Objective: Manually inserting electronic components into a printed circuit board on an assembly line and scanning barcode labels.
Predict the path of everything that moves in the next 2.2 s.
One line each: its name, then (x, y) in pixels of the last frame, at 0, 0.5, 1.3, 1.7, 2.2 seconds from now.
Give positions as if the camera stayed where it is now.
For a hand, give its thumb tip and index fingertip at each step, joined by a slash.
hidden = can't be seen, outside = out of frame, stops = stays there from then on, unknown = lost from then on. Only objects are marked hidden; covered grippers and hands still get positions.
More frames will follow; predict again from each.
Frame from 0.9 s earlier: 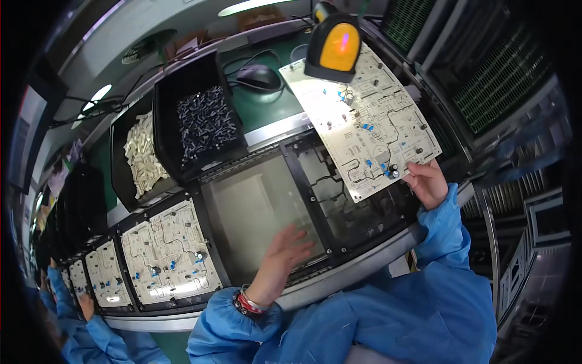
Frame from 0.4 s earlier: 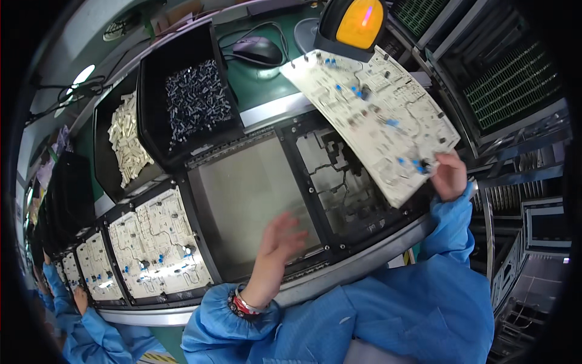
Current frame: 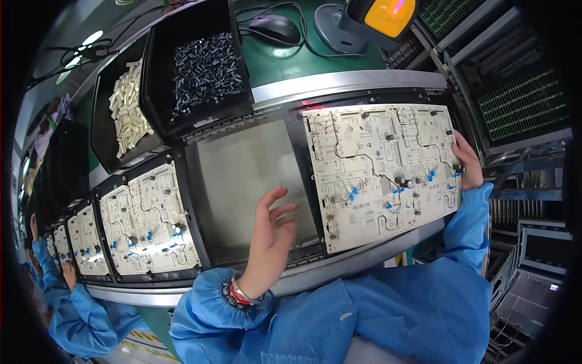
cream printed circuit board with blue components: (386, 170) (380, 162) (370, 160) stops
left hand: (289, 227)/(280, 184) (295, 234)/(295, 196) (318, 246)/(327, 221) (315, 249)/(325, 222) (308, 238)/(318, 221)
right hand: (453, 144)/(444, 128) (439, 132)/(433, 118) (446, 158)/(435, 139) (401, 217)/(394, 209) (431, 185)/(427, 169)

